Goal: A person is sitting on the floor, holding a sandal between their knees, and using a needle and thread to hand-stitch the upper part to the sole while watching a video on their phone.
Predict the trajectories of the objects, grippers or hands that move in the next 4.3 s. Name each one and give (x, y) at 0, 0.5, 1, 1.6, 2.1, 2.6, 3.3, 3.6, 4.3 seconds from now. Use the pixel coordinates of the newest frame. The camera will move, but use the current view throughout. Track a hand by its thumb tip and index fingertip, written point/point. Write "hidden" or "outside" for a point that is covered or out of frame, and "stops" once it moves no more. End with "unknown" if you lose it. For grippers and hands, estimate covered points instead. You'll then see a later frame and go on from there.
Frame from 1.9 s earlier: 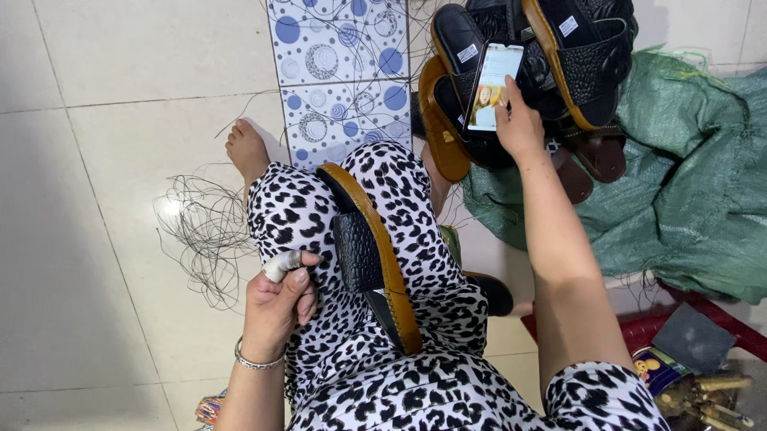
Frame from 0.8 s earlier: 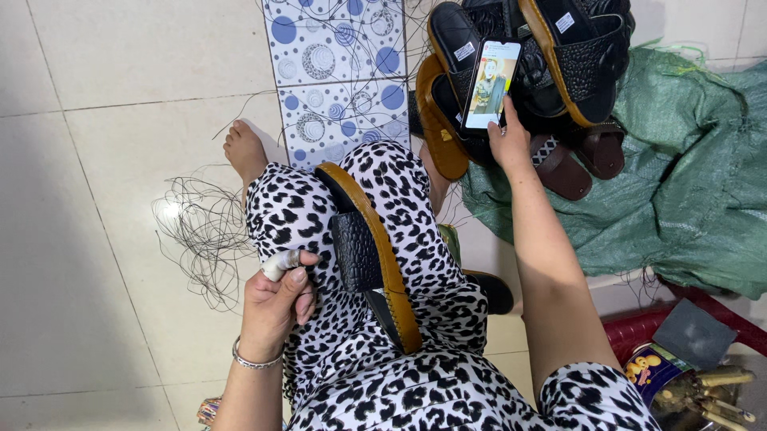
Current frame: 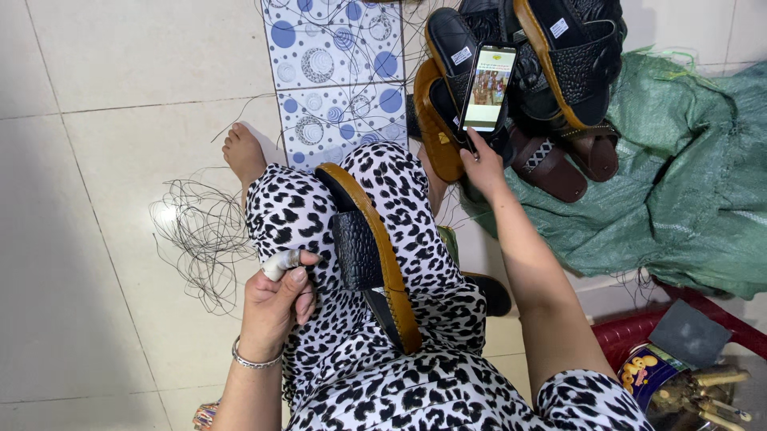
wooden-handled stitching awl: hidden hidden (431, 303) (433, 354) hidden hidden hidden hidden (401, 279)
black stitching thread: hidden hidden (388, 291) (382, 306) (355, 304) (369, 296) (218, 267) (355, 295) hidden
left hand: (303, 276)/(315, 264) (303, 274)/(313, 264) (360, 319)/(345, 290) (334, 316)/(336, 317) (336, 332)/(345, 326) (255, 336)/(274, 333) (165, 245)/(189, 262) (352, 316)/(277, 239) (396, 320)/(343, 251)
right hand: (463, 154)/(468, 129) (463, 158)/(466, 139) (402, 309)/(402, 290) (413, 342)/(409, 339) (374, 307)/(375, 309) (547, 197)/(541, 186) (458, 200)/(447, 214) (418, 283)/(390, 258) (421, 292)/(394, 280)

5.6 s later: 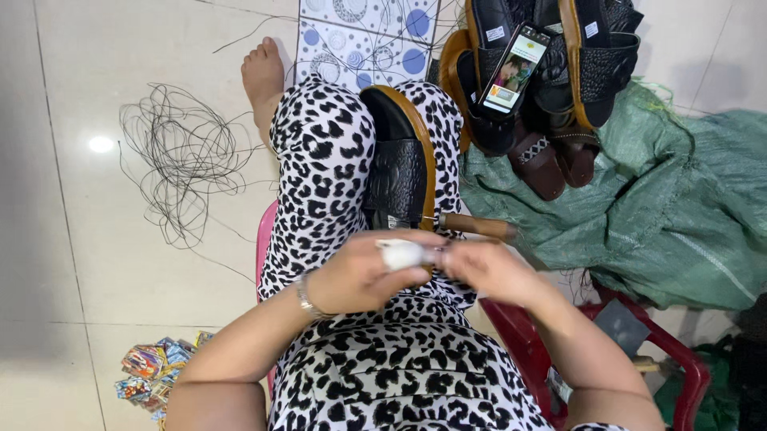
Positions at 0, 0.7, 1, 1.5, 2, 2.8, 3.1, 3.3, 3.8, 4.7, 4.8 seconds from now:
wooden-handled stitching awl: (472, 224) (439, 218) (438, 217) (437, 219) (454, 217) (473, 216) (472, 216) (506, 213) (491, 223) (463, 242) (460, 244)
black stitching thread: (429, 245) (381, 215) hidden hidden hidden hidden hidden (449, 213) (438, 215) (428, 232) (419, 227)
left hand: (424, 280)/(437, 267) (350, 247)/(340, 219) (394, 241)/(385, 246) (395, 243)/(393, 233) (404, 250)/(402, 241) (415, 228)/(411, 201) (432, 241)/(425, 212) (432, 237)/(421, 207) (420, 225)/(415, 211) (406, 246)/(398, 243) (394, 239)/(392, 230)
right hand: (456, 266)/(452, 279) (435, 237)/(437, 225) (434, 223)/(443, 227) (436, 224)/(439, 224) (442, 233)/(440, 227) (468, 231)/(449, 220) (468, 233)/(447, 223) (514, 239)/(477, 216) (458, 207)/(451, 223) (445, 240)/(455, 262) (435, 246)/(436, 261)

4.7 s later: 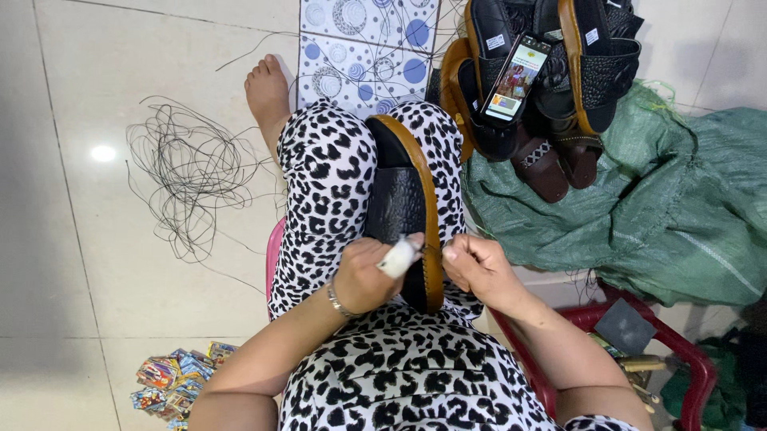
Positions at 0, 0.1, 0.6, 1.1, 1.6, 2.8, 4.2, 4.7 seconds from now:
black slide sandal with tan sole: (403, 210) (401, 207) (408, 202) (408, 202) (408, 202) (412, 196) (410, 203) (410, 203)
wooden-handled stitching awl: (466, 259) (463, 261) hidden hidden hidden (465, 226) (490, 245) (508, 310)
black stitching thread: (431, 249) (422, 245) (411, 231) (419, 236) (417, 248) hidden (439, 238) (440, 252)
left hand: (410, 263)/(402, 259) (398, 256)/(396, 246) (372, 271)/(384, 233) (327, 278)/(341, 271) (171, 212)/(205, 218) (434, 260)/(413, 192) (353, 238)/(340, 217) (352, 239)/(354, 226)
right hand: (448, 256)/(459, 277) (438, 263)/(440, 278) (429, 229)/(427, 232) (618, 187)/(631, 174) (431, 270)/(423, 274) (466, 247)/(446, 228) (459, 259)/(461, 269) (477, 342)/(475, 345)

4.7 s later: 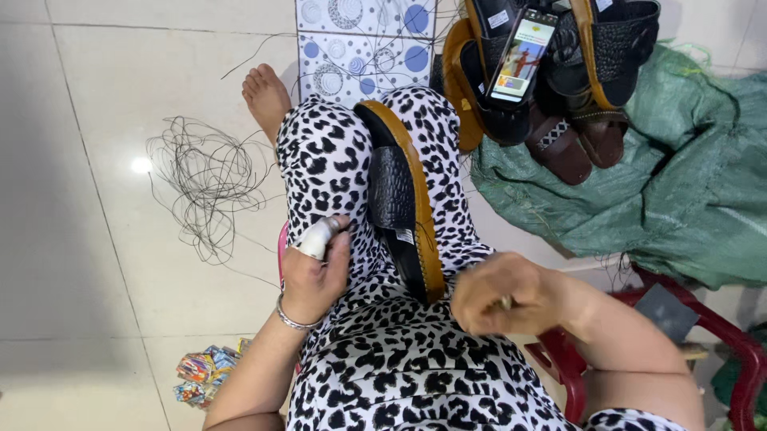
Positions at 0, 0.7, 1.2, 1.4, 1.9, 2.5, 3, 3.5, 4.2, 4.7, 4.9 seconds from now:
wooden-handled stitching awl: (505, 303) (458, 230) (493, 217) (507, 212) (469, 216) (444, 218) (492, 222) (545, 225) (459, 257) (475, 257) (475, 247)
black stitching thread: (431, 245) (431, 231) (425, 222) (423, 221) hidden hidden hidden (464, 223) (425, 230) (428, 246) (425, 233)
left hand: (345, 238)/(344, 225) (340, 241)/(347, 231) (242, 224)/(241, 211) (326, 227)/(327, 224) (346, 261)/(337, 263) (377, 299)/(370, 295) (374, 247)/(371, 236) (378, 241)/(349, 210) (342, 237)/(316, 205) (351, 239)/(338, 210) (345, 240)/(334, 210)
right hand: (473, 337)/(472, 340) (460, 220)/(452, 220) (698, 154)/(693, 160) (468, 208)/(468, 205) (460, 238)/(436, 218) (454, 235)/(429, 233) (414, 224)/(413, 231) (549, 231)/(561, 235) (425, 265)/(425, 262) (433, 263)/(423, 258) (436, 250)/(432, 248)

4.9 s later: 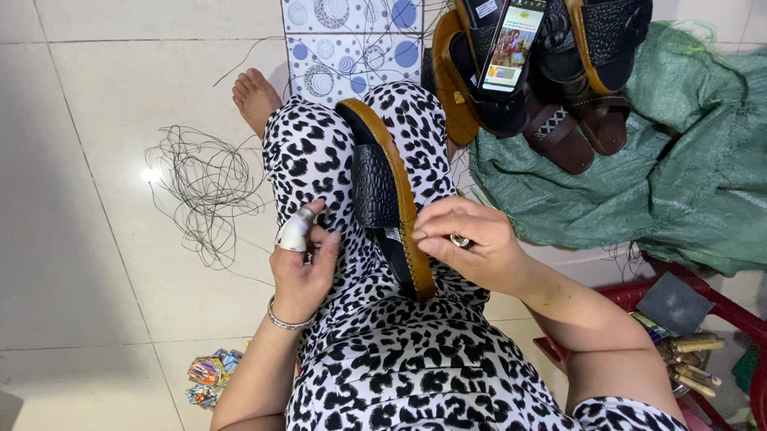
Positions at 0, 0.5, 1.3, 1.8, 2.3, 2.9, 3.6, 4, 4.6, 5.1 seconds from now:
wooden-handled stitching awl: (460, 241) (458, 255) (454, 247) (447, 250) (455, 213) (455, 221) (454, 229) (445, 234) (459, 245) hidden
black stitching thread: (411, 229) (417, 235) (421, 240) (416, 234) (423, 216) (407, 217) (410, 220) (408, 223) stops
left hand: (333, 240)/(320, 210) (343, 241)/(333, 212) (311, 232)/(293, 206) (328, 235)/(316, 208) (337, 238)/(335, 217) (278, 243)/(281, 225) (383, 280)/(367, 292) (391, 278)/(369, 239) (356, 265)/(311, 234) (371, 329)/(335, 340)
right hand: (421, 246)/(416, 244) (419, 257)/(421, 252) (420, 263)/(426, 240) (410, 265)/(422, 251) (459, 229)/(444, 220) unknown

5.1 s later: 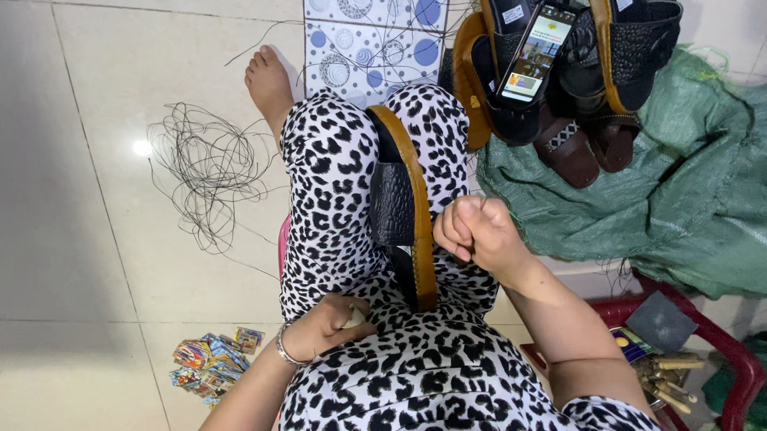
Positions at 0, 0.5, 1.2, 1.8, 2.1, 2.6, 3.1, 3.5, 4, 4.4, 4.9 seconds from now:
black slide sandal with tan sole: (401, 207) (401, 207) (405, 191) (402, 190) (393, 210) (402, 216) stops
wooden-handled stitching awl: hidden hidden (464, 218) (444, 203) (426, 219) (534, 226) (513, 255) (514, 261) (513, 256) (487, 248) hidden
black stitching thread: (424, 231) hidden hidden hidden hidden (467, 233) (444, 240) (445, 242) (439, 241) (431, 238) (431, 233)
left hand: (378, 331)/(341, 339) (277, 232)/(225, 189) (431, 256)/(398, 183) (379, 261)/(375, 251) (389, 257)/(388, 250) (390, 258)/(386, 245) (340, 248)/(324, 227) (361, 264)/(359, 247) (329, 251)/(323, 235) (352, 256)/(351, 242) (362, 279)/(364, 262)
right hand: (462, 207)/(469, 244) (489, 226)/(465, 194) (455, 240)/(448, 224) (438, 224)/(437, 199) (425, 233)/(426, 220) (535, 255)/(500, 220) (471, 289)/(460, 267) (482, 287)/(483, 280) (486, 269)/(483, 278) (452, 263)/(445, 267) (608, 144)/(606, 141)

